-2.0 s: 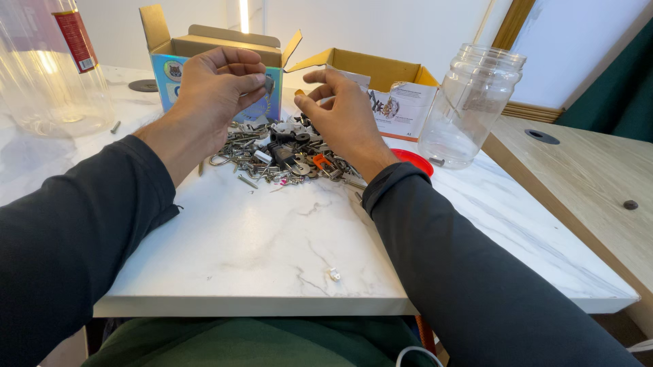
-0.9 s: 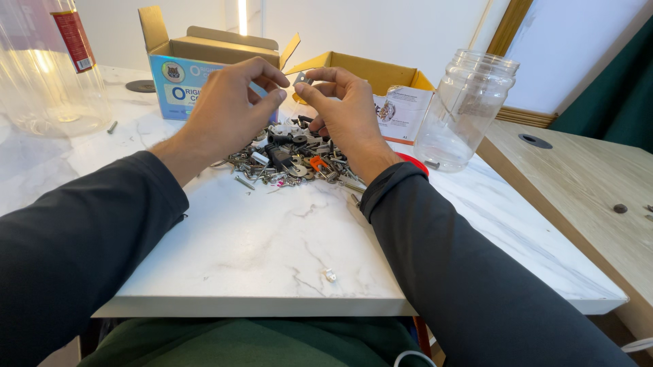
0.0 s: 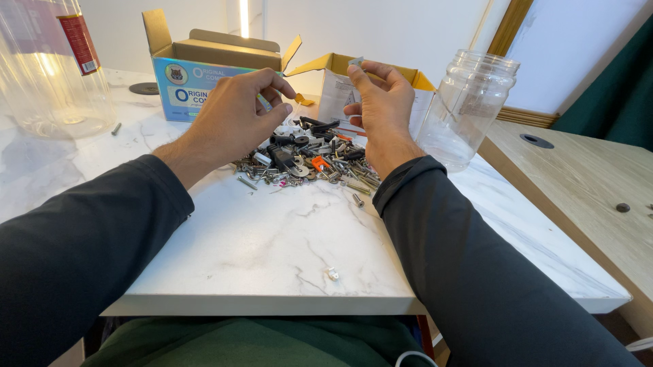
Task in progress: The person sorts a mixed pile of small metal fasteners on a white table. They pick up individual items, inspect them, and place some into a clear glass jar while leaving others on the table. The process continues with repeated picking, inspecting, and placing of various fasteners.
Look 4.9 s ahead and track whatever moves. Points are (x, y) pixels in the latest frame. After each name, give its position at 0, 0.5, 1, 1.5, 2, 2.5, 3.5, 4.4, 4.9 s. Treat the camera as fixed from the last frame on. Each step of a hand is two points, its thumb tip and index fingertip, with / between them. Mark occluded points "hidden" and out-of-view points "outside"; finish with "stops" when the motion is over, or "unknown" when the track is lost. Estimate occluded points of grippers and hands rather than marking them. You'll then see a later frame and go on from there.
small flat metal bracket: (356, 62) (290, 78) (235, 41) hidden hidden hidden hidden hidden hidden
left hand: (288, 110)/(287, 98) (289, 93)/(286, 86) (231, 44)/(228, 41) (223, 64)/(220, 59) (270, 133)/(260, 128) (286, 135)/(279, 128) (315, 144)/(312, 136) (313, 160)/(310, 151) (317, 156)/(313, 142)
right hand: (353, 69)/(361, 69) (301, 74)/(296, 87) (289, 100)/(290, 101) (287, 120)/(289, 116) (297, 136)/(298, 128) (353, 118)/(336, 105) (330, 143)/(325, 138) (346, 143)/(335, 143) (335, 153)/(329, 150)

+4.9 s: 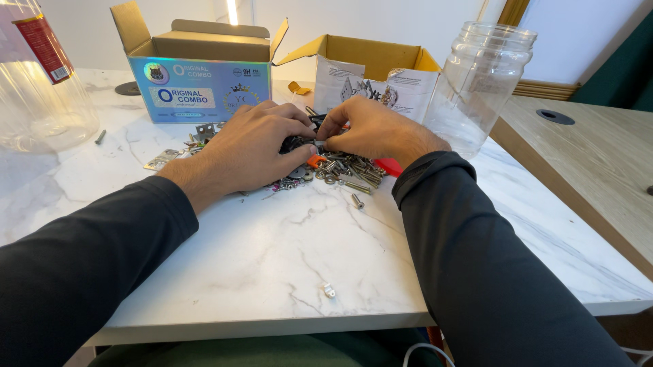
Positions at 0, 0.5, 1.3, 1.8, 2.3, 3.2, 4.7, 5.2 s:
small white plastic piece: hidden (311, 71) (280, 68) (280, 71) (285, 70) (261, 65) (327, 59) (359, 54)
left hand: (311, 154)/(307, 137) (271, 97)/(276, 84) (269, 73)/(277, 62) (273, 76)/(275, 63) (278, 81)/(280, 69) (256, 68)/(264, 58) (286, 103)/(269, 55) (293, 132)/(283, 102)
right hand: (331, 148)/(325, 145) (319, 79)/(319, 72) (296, 75)/(290, 66) (296, 74)/(290, 71) (297, 70)/(297, 73) (294, 82)/(294, 72) (323, 67)/(329, 54) (358, 60)/(359, 49)

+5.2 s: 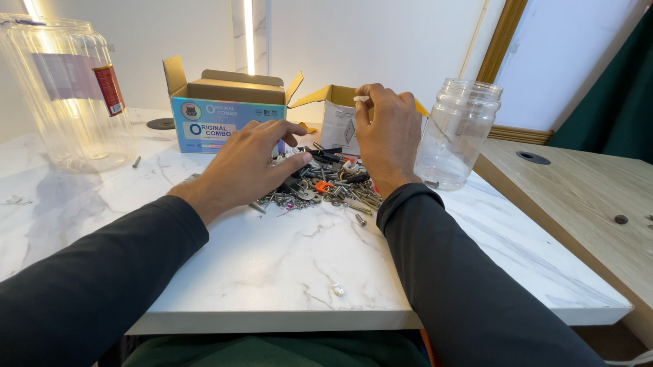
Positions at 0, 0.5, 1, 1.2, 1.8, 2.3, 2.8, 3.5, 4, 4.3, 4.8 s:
small white plastic piece: (361, 99) (380, 92) hidden hidden hidden hidden hidden hidden hidden hidden hidden
black plug with metal pin: hidden hidden hidden hidden hidden hidden (294, 121) (292, 130) (291, 126) (372, 80) (378, 91)
left hand: (309, 157)/(301, 135) (311, 164)/(300, 161) (312, 180)/(302, 173) (305, 178)/(302, 171) (298, 170)/(295, 165) (284, 132)/(282, 128) (288, 142)/(283, 103) (290, 143)/(290, 102) (293, 143)/(296, 106) (284, 124)/(293, 110) (293, 141)/(298, 126)
right hand: (360, 103)/(362, 95) (378, 98)/(380, 90) (360, 143)/(371, 115) (359, 136)/(370, 109) (304, 142)/(303, 140) (287, 124)/(289, 136) (295, 128)/(302, 129) (288, 130)/(294, 126) (295, 128)/(297, 123) (366, 93)/(377, 85) (374, 97)/(384, 94)

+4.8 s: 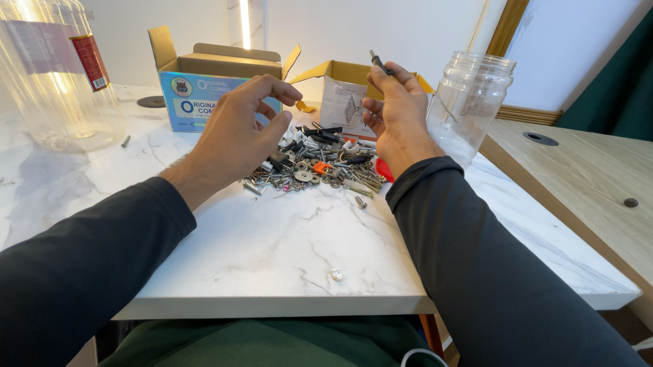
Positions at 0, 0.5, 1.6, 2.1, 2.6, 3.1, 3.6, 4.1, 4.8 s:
black T-shaped plastic clip: (324, 131) (324, 131) hidden hidden hidden (319, 108) (323, 106) (316, 94) (304, 77)
left hand: (288, 118)/(293, 101) (290, 105)/(295, 82) (385, 207)/(376, 160) (360, 184)/(346, 144) (339, 148)/(317, 123) (335, 149)/(320, 131) (335, 140)/(319, 126) (318, 110)/(306, 81) (296, 87)/(303, 81)
right hand: (375, 70)/(386, 67) (378, 73)/(381, 67) (365, 124)/(364, 125) (364, 132)/(363, 125) (340, 133)/(326, 113) (335, 135)/(322, 121) (333, 116)/(326, 107) (338, 86)/(344, 76) (319, 87)/(317, 77)

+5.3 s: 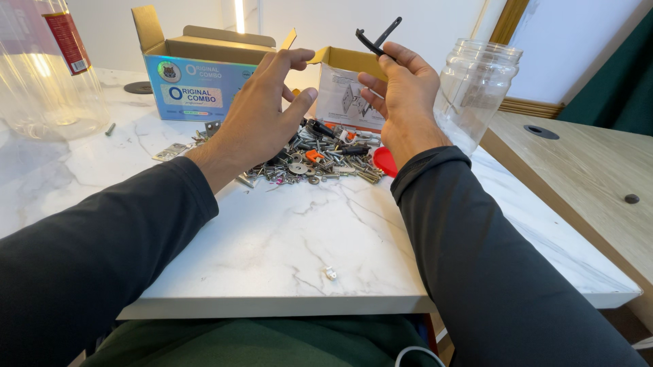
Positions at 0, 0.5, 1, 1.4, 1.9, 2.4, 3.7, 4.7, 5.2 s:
orange connector with metal pins: (331, 126) (331, 126) (331, 126) hidden hidden hidden (332, 127) (329, 109) (327, 78)
left hand: (312, 95)/(308, 56) (312, 113)/(312, 85) (315, 125)/(312, 104) (324, 150)/(317, 144) (322, 133)/(312, 131) (318, 126)/(313, 124) (316, 145)/(313, 125) (322, 134)/(319, 118) (315, 116)/(309, 88)
right hand: (386, 59)/(386, 48) (388, 67)/(381, 58) (374, 73)/(373, 56) (361, 97)/(352, 94) (337, 135)/(334, 115) (333, 136)/(326, 118) (331, 138)/(322, 126) (334, 111)/(327, 99) (336, 84)/(342, 62)

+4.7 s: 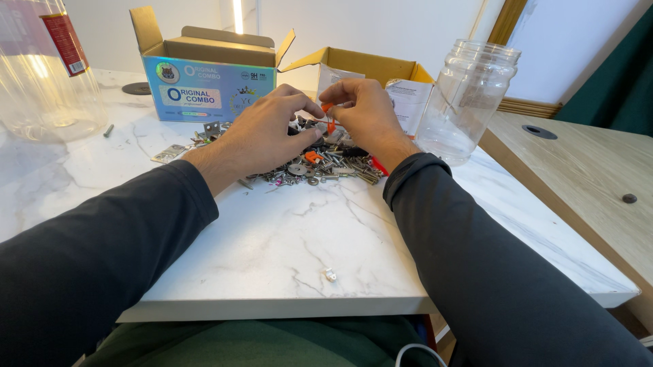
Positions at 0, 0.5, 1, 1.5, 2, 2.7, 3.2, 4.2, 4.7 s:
orange connector with metal pins: (326, 109) (324, 78) (308, 72) (362, 55) (370, 60) hidden hidden hidden hidden
small dark metal piece: hidden hidden hidden hidden hidden hidden hidden (334, 86) (342, 72)
left hand: (320, 134)/(316, 119) (312, 117)/(306, 89) (298, 87)/(298, 71) (318, 115)/(317, 94) (323, 142)/(320, 118) (338, 131)/(331, 129) (319, 133)/(330, 130) (331, 92)/(336, 86) (332, 107)/(334, 86)
right hand: (332, 111)/(325, 99) (333, 84)/(339, 62) (316, 82)/(316, 70) (371, 62)/(374, 52) (359, 75)/(368, 56) (348, 124)/(339, 122) (346, 127)/(336, 117) (336, 79)/(340, 78) (344, 76)/(350, 71)

